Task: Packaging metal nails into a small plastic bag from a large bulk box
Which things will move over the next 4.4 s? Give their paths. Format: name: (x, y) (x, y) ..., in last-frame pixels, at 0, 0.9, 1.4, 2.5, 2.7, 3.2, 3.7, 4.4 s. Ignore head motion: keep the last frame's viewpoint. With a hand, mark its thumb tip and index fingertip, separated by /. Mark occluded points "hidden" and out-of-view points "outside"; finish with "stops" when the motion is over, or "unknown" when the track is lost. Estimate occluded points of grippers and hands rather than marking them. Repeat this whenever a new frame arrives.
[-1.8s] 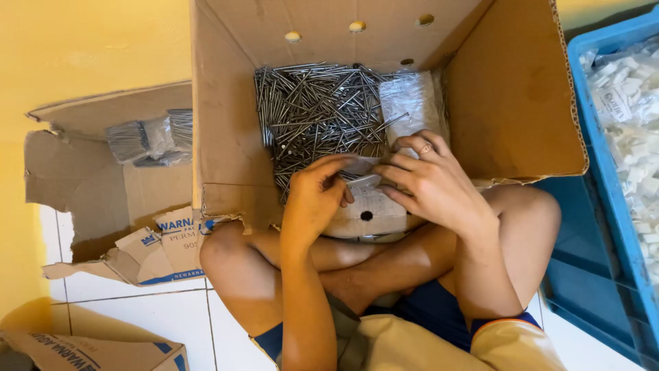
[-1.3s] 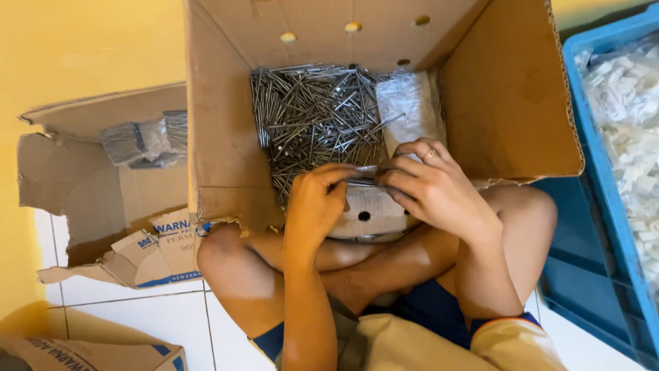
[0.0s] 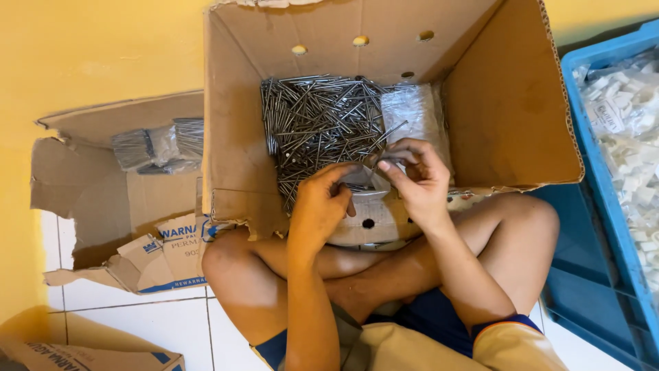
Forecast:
metal nail: hidden hidden hidden hidden (373, 151) (365, 179) hidden hidden
left hand: (342, 189)/(360, 169) (343, 191)/(365, 185) (341, 188)/(341, 179) (341, 191)/(340, 183) (341, 189)/(342, 181) (338, 186)/(340, 171) (345, 188)/(348, 166) (344, 187)/(346, 165)
right hand: (382, 164)/(394, 146) (387, 198)/(392, 194) (390, 200)/(396, 198) (389, 177)/(381, 162) (386, 162)/(386, 149) (385, 179)/(384, 169) (374, 184)/(371, 178) (396, 201)/(398, 180)

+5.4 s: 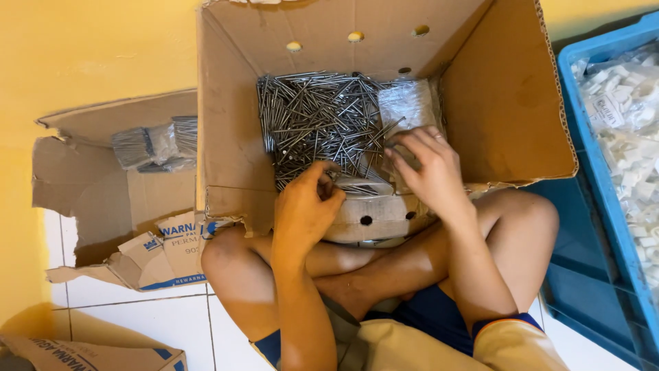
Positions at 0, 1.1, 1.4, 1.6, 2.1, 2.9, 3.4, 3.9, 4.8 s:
small clear plastic bag of nails: (364, 187) (361, 188) (362, 188) (361, 188) (348, 185) (362, 169) (367, 192) (367, 196) (368, 200)
metal nail: hidden (372, 155) (393, 137) (386, 171) hidden hidden hidden hidden hidden
left hand: (337, 194)/(340, 172) (335, 193)/(339, 170) (336, 193)/(339, 170) (337, 193)/(339, 168) (337, 193)/(341, 165) (341, 172)/(336, 144) (350, 206)/(348, 196) (351, 210)/(351, 205) (362, 224)/(356, 217)
right hand: (388, 153)/(388, 146) (374, 152)/(370, 144) (393, 143)/(391, 130) (382, 175)/(391, 146) (359, 194)/(357, 188) (389, 163)/(388, 157) (391, 202)/(395, 199) (390, 212)/(401, 210) (391, 209)/(402, 209)

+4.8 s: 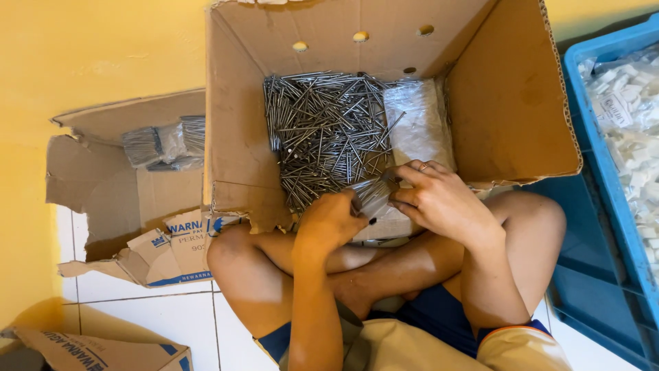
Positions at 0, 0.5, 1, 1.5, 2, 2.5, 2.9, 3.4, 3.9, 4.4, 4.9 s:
small clear plastic bag of nails: (372, 197) (374, 195) (377, 197) (371, 192) (367, 200) (369, 200) (370, 201) (367, 201) (371, 199) (368, 200) (357, 200)
metal nail: hidden hidden hidden hidden hidden hidden hidden hidden (374, 163) (372, 187) hidden
left hand: (366, 221)/(360, 215) (359, 220)/(356, 212) (358, 197)/(359, 186) (346, 185)/(350, 180) (343, 202)/(348, 194) (342, 198)/(349, 189) stops
right hand: (395, 206)/(406, 206) (398, 207)/(412, 208) (402, 205)/(415, 205) (401, 172)/(397, 164) (377, 174)/(374, 162) (390, 142)/(392, 136) (395, 131)/(397, 125) (361, 155)/(363, 144) (393, 167)/(395, 154) (383, 183)/(391, 172) (359, 196)/(355, 189)

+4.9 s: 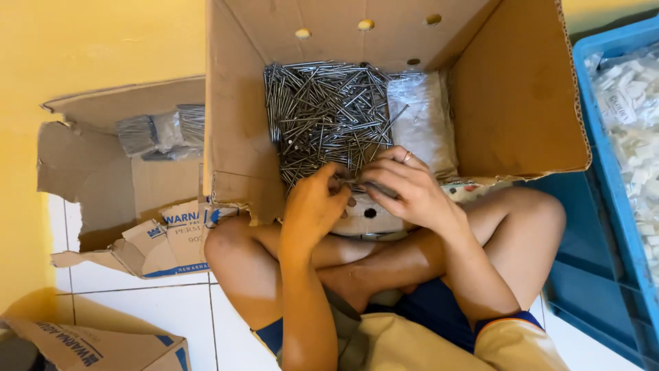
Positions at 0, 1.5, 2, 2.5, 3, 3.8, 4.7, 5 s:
small clear plastic bag of nails: (359, 191) (369, 189) (368, 189) (369, 188) (359, 187) (366, 158) (368, 181) (366, 181)
left hand: (346, 187)/(350, 178) (343, 187)/(351, 179) (341, 189)/(350, 180) (342, 186)/(350, 176) (343, 182)/(344, 174) (347, 146)/(349, 138) (336, 178)/(339, 173) (339, 176)/(331, 168)
right hand: (362, 186)/(358, 180) (374, 144)/(376, 136) (371, 130)/(377, 126) (385, 125)/(388, 115) (364, 185)/(358, 177) (393, 151)/(397, 145) (377, 134)/(379, 125) (376, 135)/(378, 119)

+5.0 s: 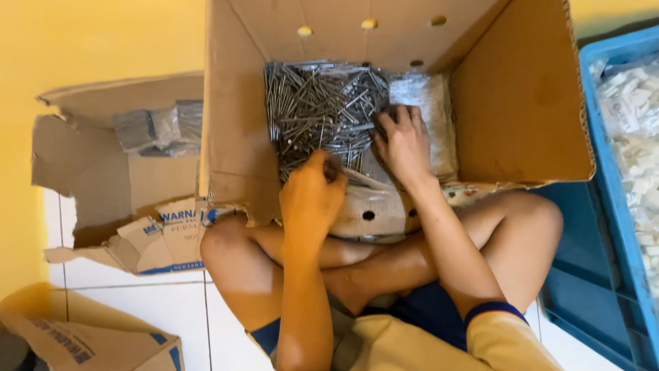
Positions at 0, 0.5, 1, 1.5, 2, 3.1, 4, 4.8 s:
small clear plastic bag of nails: (366, 183) (366, 185) (366, 184) (366, 186) (358, 182) (371, 180) (390, 182) (394, 183)
metal nail: (360, 128) (361, 133) (362, 164) (380, 182) hidden hidden hidden hidden
left hand: (339, 178)/(331, 169) (338, 174)/(337, 172) (339, 173)/(337, 169) (340, 173)/(339, 171) (348, 175)/(345, 170) (351, 175)/(351, 172) (364, 170)/(352, 159) (373, 189)/(368, 171)
right hand: (377, 136)/(379, 120) (374, 146)/(378, 132) (380, 169)/(377, 163) (389, 180)/(390, 172) (370, 184)/(368, 180) (399, 186)/(391, 179) (417, 179)/(433, 154) (392, 193)/(395, 187)

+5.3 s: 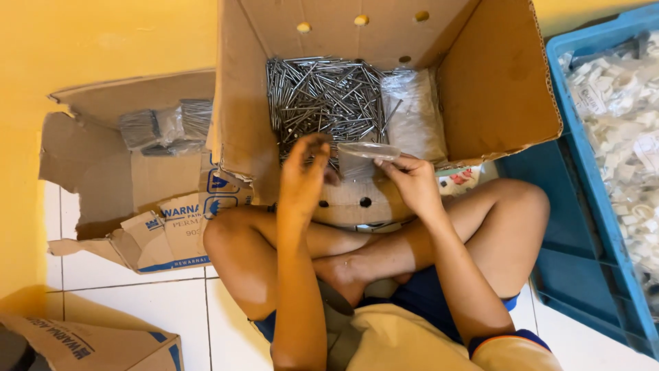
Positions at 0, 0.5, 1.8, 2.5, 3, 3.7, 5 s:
small clear plastic bag of nails: (366, 159) (364, 153) (363, 189) (137, 267) (125, 214) (141, 113) (122, 122)
left hand: (324, 147)/(327, 137) (344, 162)/(341, 164) (341, 183)/(343, 175) (134, 242)/(102, 246) (117, 211)/(129, 212) (150, 126)/(136, 122) (180, 190)/(174, 168)
right hand: (377, 165)/(375, 159) (376, 159)/(374, 165) (395, 211)/(418, 203) (193, 267)/(177, 232) (155, 219)/(162, 193) (158, 121)/(171, 104) (174, 197)/(147, 167)

